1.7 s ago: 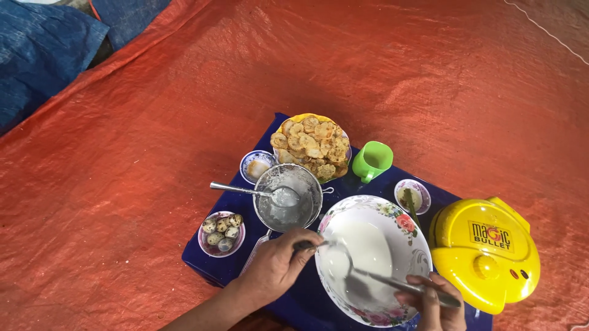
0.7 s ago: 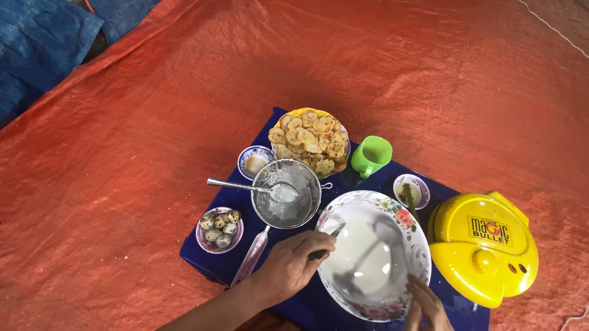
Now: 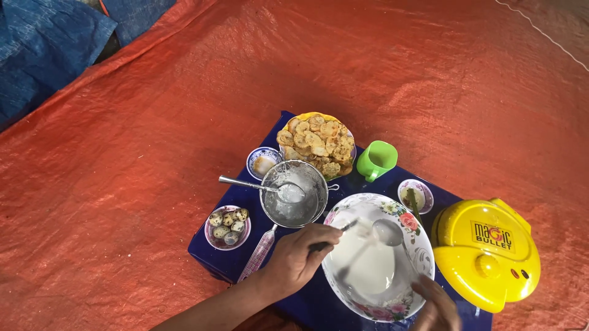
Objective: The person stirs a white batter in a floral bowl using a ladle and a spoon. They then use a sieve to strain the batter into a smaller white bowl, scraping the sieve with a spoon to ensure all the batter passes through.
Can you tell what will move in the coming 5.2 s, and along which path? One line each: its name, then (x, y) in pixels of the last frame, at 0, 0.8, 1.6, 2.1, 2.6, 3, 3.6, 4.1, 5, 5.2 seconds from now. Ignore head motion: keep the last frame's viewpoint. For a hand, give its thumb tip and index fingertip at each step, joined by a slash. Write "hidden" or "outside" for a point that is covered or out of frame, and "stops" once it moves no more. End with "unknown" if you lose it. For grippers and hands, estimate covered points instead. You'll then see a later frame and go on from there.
metal ladle with dark handle: (409, 267) (413, 293) (400, 277) (389, 282) (390, 283) (410, 282) (397, 281) (396, 281) (419, 277) (402, 273)
black chopsticks: (336, 234) (319, 251) (323, 257) (316, 244) stops
left hand: (328, 247)/(335, 240) (317, 257)/(324, 252) (316, 261)/(324, 256) (308, 256)/(314, 250) stops
right hand: (430, 293)/(422, 283) (443, 325)/(443, 308) (428, 309)/(422, 295) (425, 310)/(419, 295) (427, 306)/(417, 293) (435, 304)/(425, 288) (435, 303)/(425, 288) (432, 302)/(414, 287) (444, 297)/(438, 283) (437, 292)/(426, 279)

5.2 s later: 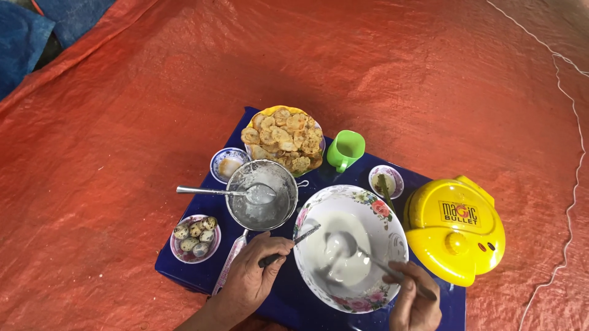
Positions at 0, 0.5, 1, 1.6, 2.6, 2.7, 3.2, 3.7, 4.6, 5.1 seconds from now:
metal ladle with dark handle: (378, 264) (382, 268) (381, 263) (385, 256) (399, 288) (386, 285) (402, 260) (406, 271) (402, 265) (401, 260)
black chopsticks: (291, 245) (294, 245) (294, 244) (293, 244) (319, 255) (307, 249) (295, 234) (320, 240) (282, 234) (270, 239)
left hand: (281, 258)/(286, 252) (285, 258)/(290, 251) (284, 258)/(289, 252) (283, 258)/(288, 253) (309, 267)/(317, 260) (298, 260)/(305, 253) (280, 242)/(286, 239) (302, 238)/(305, 232) (257, 248)/(262, 240) (240, 247)/(246, 236)
right hand: (412, 279)/(401, 266) (415, 283)/(403, 270) (415, 280)/(406, 267) (413, 276)/(406, 264) (425, 305)/(428, 288) (424, 302)/(430, 286) (420, 291)/(417, 275) (418, 303)/(419, 292) (413, 292)/(411, 284) (414, 286)/(415, 282)

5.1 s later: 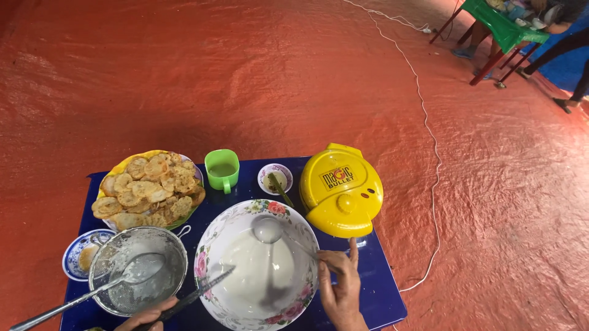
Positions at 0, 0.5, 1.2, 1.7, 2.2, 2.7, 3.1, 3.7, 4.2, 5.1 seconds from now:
metal ladle with dark handle: (304, 249) (292, 249) (297, 261) (303, 255) (308, 250) (291, 249) (306, 260) (297, 246) (298, 262) (306, 257)
black chopsticks: (190, 298) (197, 301) (187, 298) (182, 295) (183, 299) (186, 285) (202, 288) (164, 318) (176, 323) (198, 313)
left hand: (158, 329)/(159, 313) (170, 317)/(172, 312) (158, 318)/(160, 309) (156, 318)/(159, 308) (156, 319)/(161, 311) (157, 307)/(160, 298) (194, 310)/(198, 297) outside outside/(170, 329) outside/(184, 330)
right hand: (323, 265)/(322, 262) (310, 264)/(307, 260) (325, 266)/(323, 262) (326, 264)/(324, 260) (326, 262)/(325, 259) (305, 261)/(300, 258) (312, 273)/(306, 270) (328, 253)/(331, 247) (329, 268)/(331, 267) (356, 260)/(364, 238)

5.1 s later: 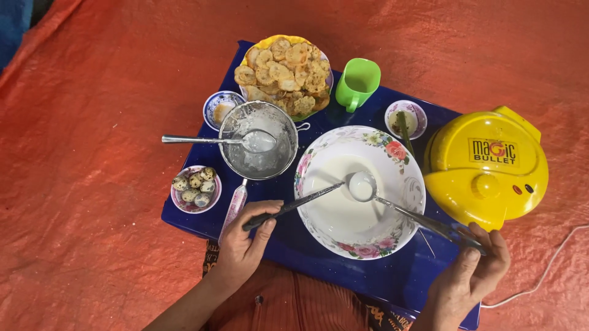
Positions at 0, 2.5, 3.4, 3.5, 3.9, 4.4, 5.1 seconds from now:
black chopsticks: (295, 204) (311, 215) stops
metal sieve with pink handle: (256, 148) (292, 140) (380, 171) (377, 171) (368, 169) (374, 177) (384, 167)
long metal spoon: (221, 141) (241, 136) (327, 173) (330, 177) (325, 180) (320, 184) (217, 166)
left hand: (271, 221)/(278, 211) (285, 229)/(291, 221) (385, 262)/(399, 250) (373, 272)/(383, 252) (310, 209)/(307, 165) (303, 199)/(309, 190) (195, 171)/(207, 167)
right hand: (474, 251)/(495, 235) (379, 304)/(378, 285) (383, 284)/(388, 249) (392, 281)/(395, 244) (384, 275)/(389, 243) (381, 274)/(395, 247) (397, 259)/(403, 232)

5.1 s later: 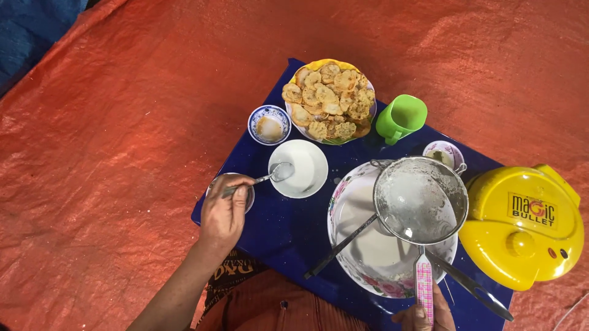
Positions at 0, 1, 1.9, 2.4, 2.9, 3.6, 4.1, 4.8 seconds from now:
metal sieve with pink handle: (421, 210) (409, 210) (412, 221) (412, 222) (412, 221) (431, 223) (428, 222) (422, 223)
long metal spoon: (257, 180) (248, 171) (389, 229) (370, 219) (377, 226) (265, 175) (251, 171) (218, 174)
left hand: (242, 186)/(252, 183) (220, 169)/(229, 168) (354, 263)/(365, 257) (351, 240)/(369, 236) (366, 247)/(373, 248) (247, 182)/(252, 175) (225, 172)/(229, 167) (187, 171)/(192, 170)
right hand: (422, 306)/(429, 277) (411, 309)/(427, 280) (414, 330)/(432, 299) outside/(433, 300) outside/(432, 300) (426, 328)/(444, 299) (423, 327)/(442, 297) (421, 328)/(437, 298)

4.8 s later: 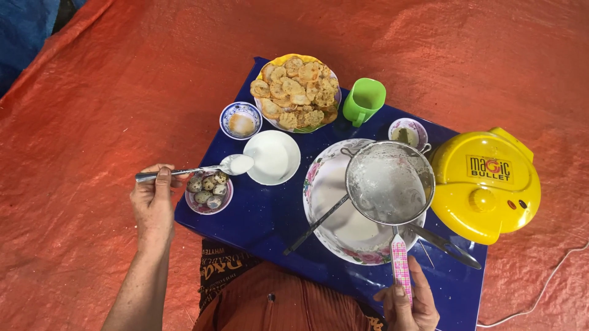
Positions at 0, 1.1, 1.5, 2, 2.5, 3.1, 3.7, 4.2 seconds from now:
metal sieve with pink handle: (391, 191) (384, 194) (380, 193) (378, 194) (379, 194) (380, 193) (395, 191) (394, 190)
long metal spoon: (195, 170) (346, 194) (329, 187) (336, 189) (339, 188) (341, 196) (222, 165) (233, 172)
left hand: (163, 169)/(169, 168) (337, 215)/(341, 206) (319, 202)/(323, 196) (323, 209)/(329, 202) (325, 213)/(330, 206) (329, 219)/(335, 213) (199, 174)/(204, 168) (224, 173)/(227, 171)

